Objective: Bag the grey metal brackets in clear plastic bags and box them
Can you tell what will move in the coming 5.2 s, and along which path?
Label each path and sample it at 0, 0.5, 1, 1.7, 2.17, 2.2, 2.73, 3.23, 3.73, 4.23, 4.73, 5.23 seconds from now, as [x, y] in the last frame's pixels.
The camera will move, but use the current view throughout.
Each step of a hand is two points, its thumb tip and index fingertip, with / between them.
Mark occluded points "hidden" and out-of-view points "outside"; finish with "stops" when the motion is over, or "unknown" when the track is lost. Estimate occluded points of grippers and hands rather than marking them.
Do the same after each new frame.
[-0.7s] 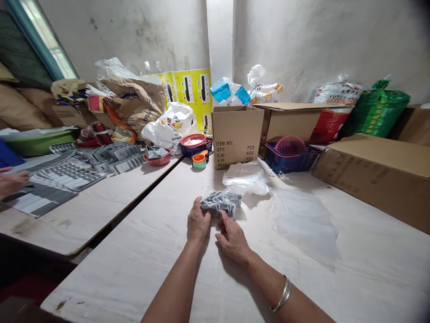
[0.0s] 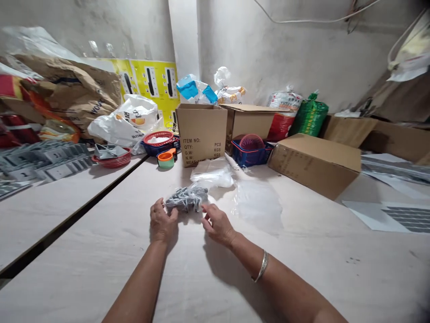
clear plastic bag: hidden hidden [246, 207] [222, 240] [225, 241] [226, 241] [232, 255] [226, 234] [227, 231] [226, 233] [222, 216] [228, 223]
clear plastic bag: hidden hidden hidden hidden hidden hidden hidden [237, 207] [257, 199] [257, 194] hidden hidden
left hand: [173, 208]/[162, 198] [220, 215]/[216, 209] [229, 219]/[229, 221] [202, 214]/[211, 212] [211, 223]/[216, 213] [212, 224]/[217, 213] [223, 228]/[226, 224] [208, 212]/[216, 209] [218, 220]/[215, 219] [217, 224]/[215, 218] [208, 220]/[210, 201] [217, 218]/[220, 215]
right hand: [205, 220]/[200, 207] [243, 213]/[242, 209] [242, 213]/[238, 215] [245, 216]/[239, 209] [250, 206]/[247, 202] [250, 205]/[248, 201] [238, 233]/[235, 230] [243, 207]/[245, 213] [266, 196]/[270, 195] [254, 201]/[253, 198] [246, 207]/[239, 228] [244, 204]/[240, 211]

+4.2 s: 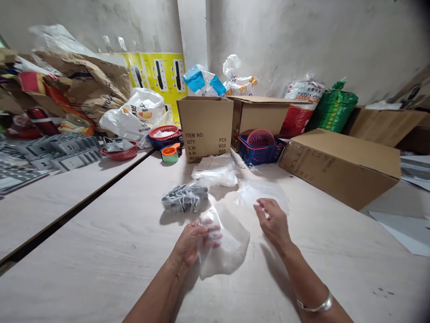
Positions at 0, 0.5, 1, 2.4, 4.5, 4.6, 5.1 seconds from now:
grey metal bracket: hidden hidden hidden [63, 196] [24, 200] [23, 201] [145, 311]
clear plastic bag: [222, 240] [218, 221] [225, 229] [224, 230] hidden hidden [211, 233]
left hand: [212, 228]/[211, 221] [200, 225]/[205, 203] [212, 223]/[217, 219] [221, 230]/[214, 226] [64, 203]/[52, 209] [62, 203]/[55, 208] [158, 279]/[142, 305]
right hand: [257, 206]/[257, 202] [246, 213]/[237, 236] [244, 209]/[240, 216] [238, 222]/[237, 225] unknown

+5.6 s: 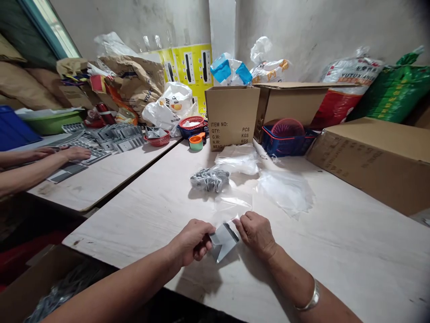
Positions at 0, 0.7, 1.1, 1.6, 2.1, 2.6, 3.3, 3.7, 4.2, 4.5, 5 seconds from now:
grey metal bracket: [225, 240] [224, 227] [221, 223] [228, 225] [232, 221] [231, 221] [235, 232] [231, 225] [227, 228] [231, 232] [225, 241]
clear plastic bag: [232, 215] [229, 219] [231, 219] [230, 220] [230, 218] [230, 220] [234, 228] [231, 225] [228, 227] [231, 229] [228, 238]
left hand: [216, 229]/[212, 238] [212, 217]/[211, 225] [209, 216]/[208, 222] [220, 210]/[219, 223] [223, 222]/[217, 224] [216, 225]/[213, 219] [218, 231]/[230, 225] [217, 223]/[223, 214] [208, 214]/[211, 214] [208, 213]/[210, 213] [224, 244]/[230, 238]
right hand: [236, 219]/[242, 227] [226, 236]/[234, 235] [229, 238]/[232, 241] [235, 221]/[235, 229] [240, 214]/[239, 221] [240, 221]/[238, 227] [252, 225]/[251, 230] [248, 214]/[245, 220] [247, 220]/[243, 221] [251, 218]/[248, 219] [239, 242]/[231, 243]

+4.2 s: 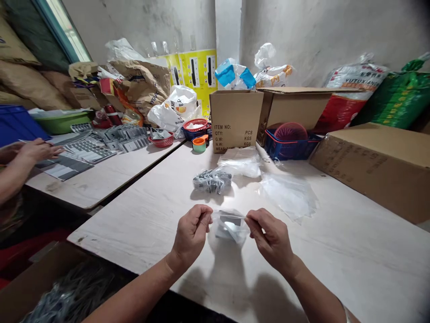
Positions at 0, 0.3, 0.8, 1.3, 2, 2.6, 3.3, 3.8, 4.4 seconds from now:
grey metal bracket: [230, 227] [235, 231] [231, 240] [227, 226] [226, 220] [219, 181] [220, 182] hidden hidden
clear plastic bag: [230, 227] [233, 230] [230, 239] [226, 225] [226, 220] [219, 181] [220, 182] hidden hidden
left hand: [210, 213]/[213, 214] [211, 213]/[212, 213] [226, 244]/[232, 239] [225, 243]/[228, 250] [205, 202]/[203, 191] [213, 174]/[214, 173] [213, 179]/[212, 168] [240, 200]/[242, 188] [252, 208]/[254, 209]
right hand: [250, 221]/[245, 222] [254, 219]/[250, 220] [241, 243]/[232, 244] [230, 236]/[227, 237] [238, 218]/[233, 218] unknown

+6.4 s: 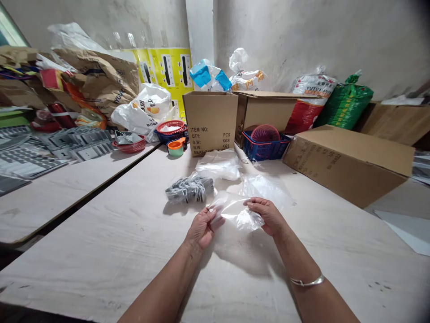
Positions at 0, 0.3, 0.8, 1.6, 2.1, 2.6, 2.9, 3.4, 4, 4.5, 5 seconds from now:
clear plastic bag: [236, 216] [236, 223] [215, 211] [234, 226] [230, 216] [223, 209] [227, 217] stops
left hand: [218, 211]/[217, 205] [220, 214]/[216, 207] [222, 214]/[213, 206] [211, 206]/[216, 207] [216, 210]/[209, 209] [223, 212]/[214, 212] [225, 215]/[216, 212] [220, 217]/[221, 214] [218, 216]/[220, 215] stops
right hand: [248, 204]/[246, 204] [253, 196]/[250, 195] [220, 234]/[220, 208] [255, 209]/[243, 218] [264, 199]/[262, 186] [223, 223]/[228, 224] [236, 210]/[240, 214] [238, 216]/[237, 215] [249, 212]/[244, 209] [250, 210]/[249, 213] [245, 216]/[245, 221]

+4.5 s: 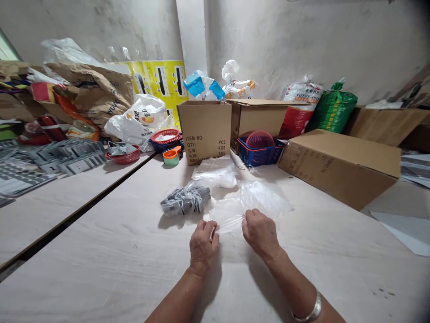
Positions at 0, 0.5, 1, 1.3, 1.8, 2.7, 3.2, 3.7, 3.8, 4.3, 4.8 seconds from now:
clear plastic bag: [229, 224] [228, 226] [228, 225] [228, 226] [228, 225] [224, 226] [223, 226] [222, 229] [222, 229] [221, 228] [223, 225]
left hand: [214, 229]/[218, 227] [214, 230]/[216, 226] [217, 230]/[216, 225] [214, 226]/[217, 224] [212, 228]/[213, 221] [210, 228]/[208, 221] [209, 228]/[193, 213] [211, 226]/[192, 213] [211, 226]/[191, 214] [212, 224]/[187, 212] [206, 217]/[187, 209]
right hand: [249, 219]/[248, 223] [244, 226]/[245, 231] [244, 226]/[244, 229] [245, 224]/[245, 228] [246, 226]/[245, 228] [232, 234]/[227, 237] [231, 233]/[229, 242] [234, 235]/[229, 241] [233, 235]/[229, 242] [233, 234]/[229, 241] [237, 230]/[231, 237]

